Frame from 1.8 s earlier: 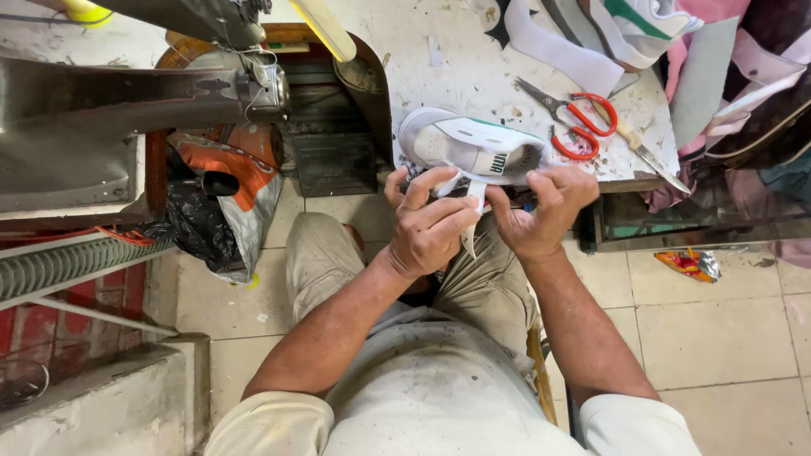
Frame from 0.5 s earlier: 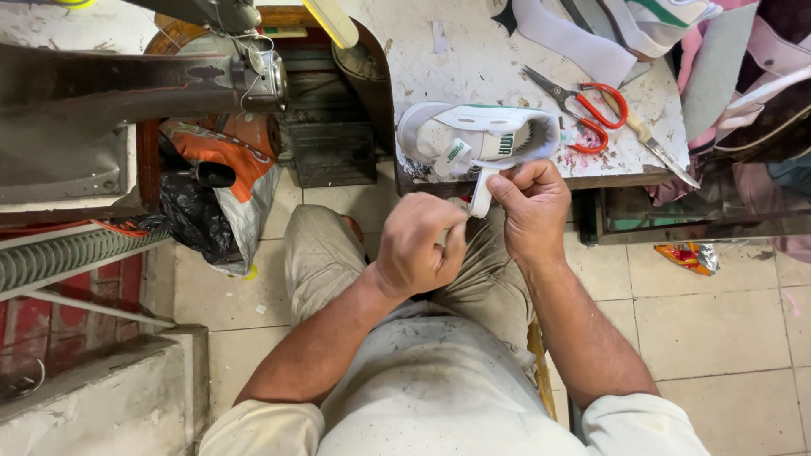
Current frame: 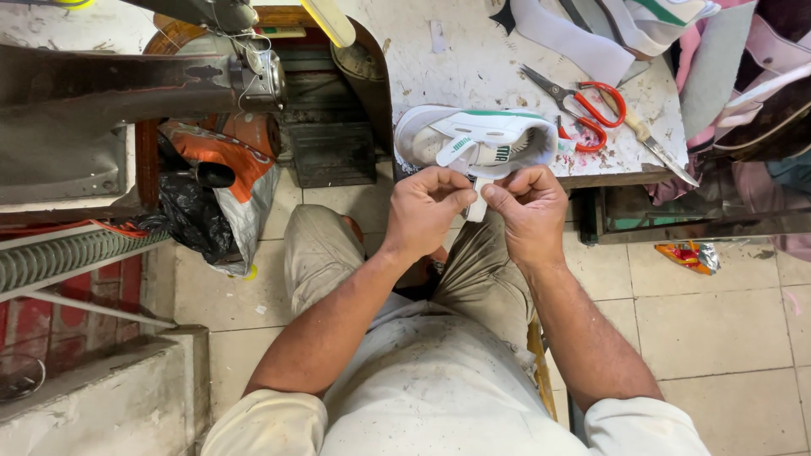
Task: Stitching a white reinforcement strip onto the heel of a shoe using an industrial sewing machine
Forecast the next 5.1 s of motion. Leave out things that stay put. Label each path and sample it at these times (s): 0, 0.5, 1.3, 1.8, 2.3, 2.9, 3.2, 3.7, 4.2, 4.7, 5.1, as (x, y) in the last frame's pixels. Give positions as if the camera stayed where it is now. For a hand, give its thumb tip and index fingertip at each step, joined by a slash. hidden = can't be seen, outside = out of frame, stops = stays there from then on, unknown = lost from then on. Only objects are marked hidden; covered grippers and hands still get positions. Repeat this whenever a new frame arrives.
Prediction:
white sneaker with green stripe and straps: (475, 141) (475, 141) (479, 130) (485, 131) (481, 132) (482, 134) (481, 134) (482, 137) (484, 127) (490, 153) (489, 156)
left hand: (470, 193)/(466, 182) (471, 197)/(463, 187) (479, 177)/(495, 175) (473, 100)/(481, 96) (474, 84)/(477, 79) (477, 95)/(479, 88) (478, 99)/(479, 89) (479, 102)/(482, 90) (471, 159)/(482, 162) (480, 209)/(468, 211) (478, 217)/(463, 209)
right hand: (488, 185)/(515, 186) (486, 186)/(514, 186) (494, 160)/(510, 144) (520, 118)/(536, 91) (492, 110)/(497, 81) (491, 117)/(495, 96) (495, 119)/(495, 100) (497, 127)/(494, 107) (505, 144)/(510, 148) (494, 220)/(503, 231) (495, 223)/(504, 235)

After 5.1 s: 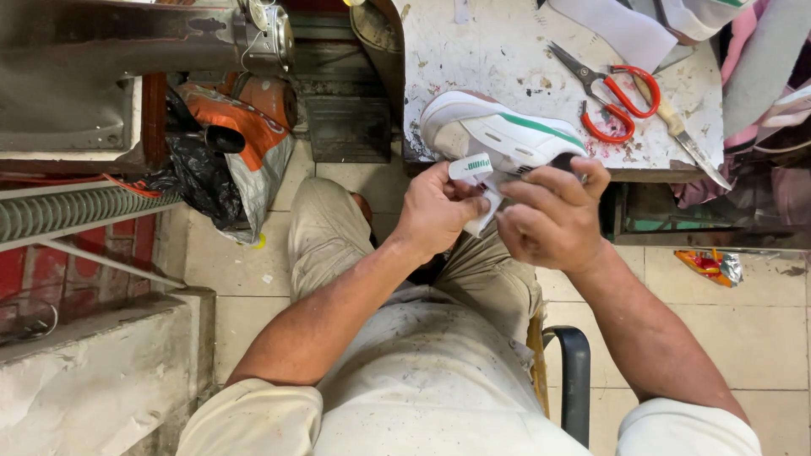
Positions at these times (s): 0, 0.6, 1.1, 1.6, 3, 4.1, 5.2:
white sneaker with green stripe and straps: (503, 137) (493, 156) (394, 131) (303, 204) (305, 246) (306, 131) (358, 57)
left hand: (487, 202)/(472, 192) (456, 197)/(445, 190) (334, 150)/(346, 94) (264, 222)/(284, 197) (259, 264)/(273, 266) (234, 115)/(229, 92) (239, 33)/(223, 28)
right hand: (503, 208)/(511, 221) (508, 169)/(529, 140) (406, 165)/(430, 106) (303, 234)/(318, 183) (335, 149)/(335, 155) (322, 130)/(323, 86) (420, 14)/(394, 3)

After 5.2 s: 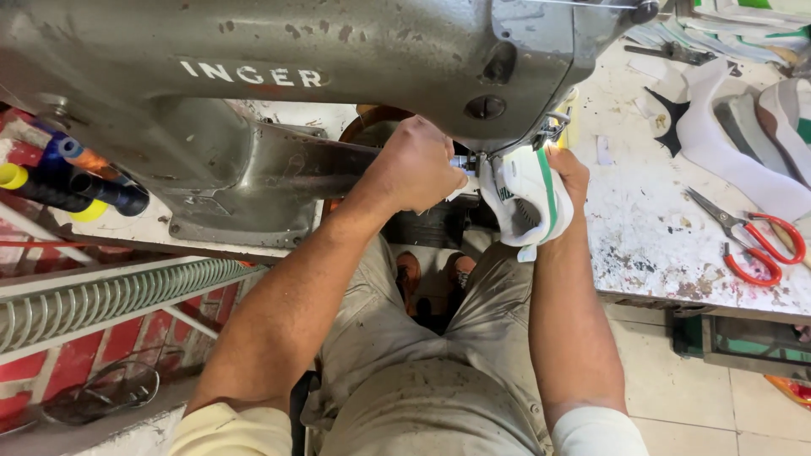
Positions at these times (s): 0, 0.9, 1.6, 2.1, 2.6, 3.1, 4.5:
white sneaker with green stripe and straps: (530, 193) (526, 195) (517, 202) (523, 171) (524, 161) (479, 157) (446, 157)
left hand: (446, 172)/(439, 171) (456, 174)/(447, 169) (457, 178)/(440, 162) (434, 172)/(421, 135) (448, 184)/(428, 147) (455, 194)/(424, 168) (457, 198)/(425, 175)
right hand: (575, 158)/(550, 146) (565, 170)/(538, 154) (566, 169)/(534, 160) (558, 170)/(533, 148) (525, 181)/(530, 136) (544, 195)/(592, 144) (496, 165)/(502, 167)

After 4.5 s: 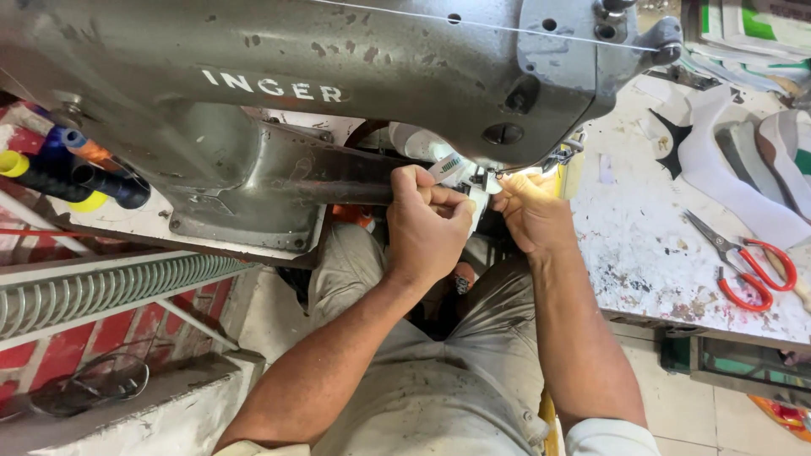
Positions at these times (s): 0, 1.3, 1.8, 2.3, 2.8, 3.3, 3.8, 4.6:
right hand: (502, 175)/(507, 177) (494, 176)/(495, 190) (502, 175)/(506, 174) (510, 169)/(517, 158) (505, 174)/(513, 157) (507, 178)/(512, 164) (508, 183)/(514, 168) (503, 182)/(503, 178)

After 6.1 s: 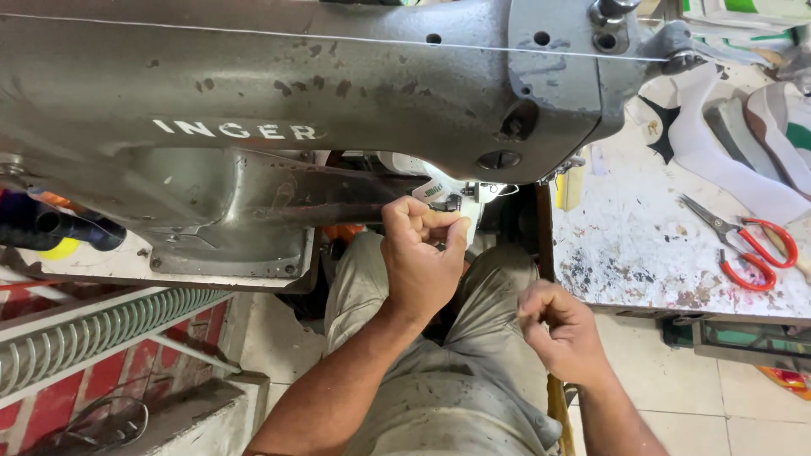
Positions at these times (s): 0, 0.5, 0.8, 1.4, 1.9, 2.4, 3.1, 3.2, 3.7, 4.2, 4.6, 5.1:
white sneaker with green stripe and straps: (444, 181) (443, 179) (440, 182) (437, 173) (438, 171) (439, 169) (445, 175) (446, 175) (446, 176) (443, 176) (435, 166) (434, 163)
white sewing thread: (509, 193) (506, 225) (503, 245) hidden hidden hidden hidden hidden hidden hidden hidden hidden
left hand: (461, 221)/(428, 216) (464, 222)/(432, 220) (460, 223)/(429, 220) (456, 221)/(423, 207) (452, 229)/(420, 205) (451, 230)/(437, 208) (456, 199)/(428, 146) (453, 194)/(426, 143) (460, 184)/(436, 139) (451, 193)/(429, 149) (434, 230)/(433, 215) (468, 241)/(455, 228)
right hand: (528, 314)/(526, 317) (531, 257)/(548, 265) (533, 315)/(541, 321) (472, 237)/(469, 229) (479, 244)/(479, 234) (469, 231)/(483, 224) (468, 230)/(489, 209) (469, 231)/(488, 209) (471, 230)/(489, 207) (469, 232)/(488, 208) (470, 231)/(488, 219) (469, 229)/(482, 223)

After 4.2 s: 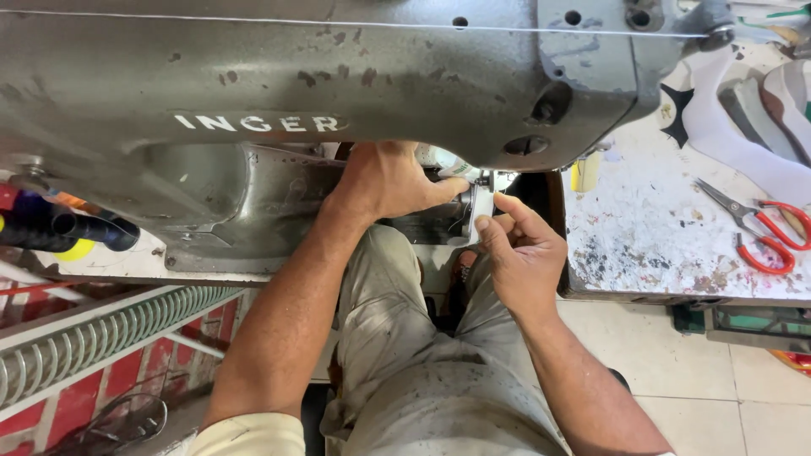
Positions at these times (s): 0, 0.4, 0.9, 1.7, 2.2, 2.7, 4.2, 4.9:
white sneaker with green stripe and straps: (454, 165) (444, 155) (443, 152) (441, 159) (449, 158) (445, 161) (451, 165) (454, 164)
left hand: (462, 182)/(438, 137) (447, 219)/(446, 204) (480, 230)/(467, 217) (478, 229)/(474, 215) (374, 224)/(368, 223) (399, 215)/(404, 210) (484, 216)/(496, 217) (480, 233)/(492, 226)
right hand: (480, 221)/(499, 196) (482, 219)/(499, 207) (481, 218)/(493, 211) (488, 214)/(505, 211) (490, 216)/(505, 204) (483, 215)/(498, 203) (495, 225)/(506, 215) (500, 218)/(491, 215)

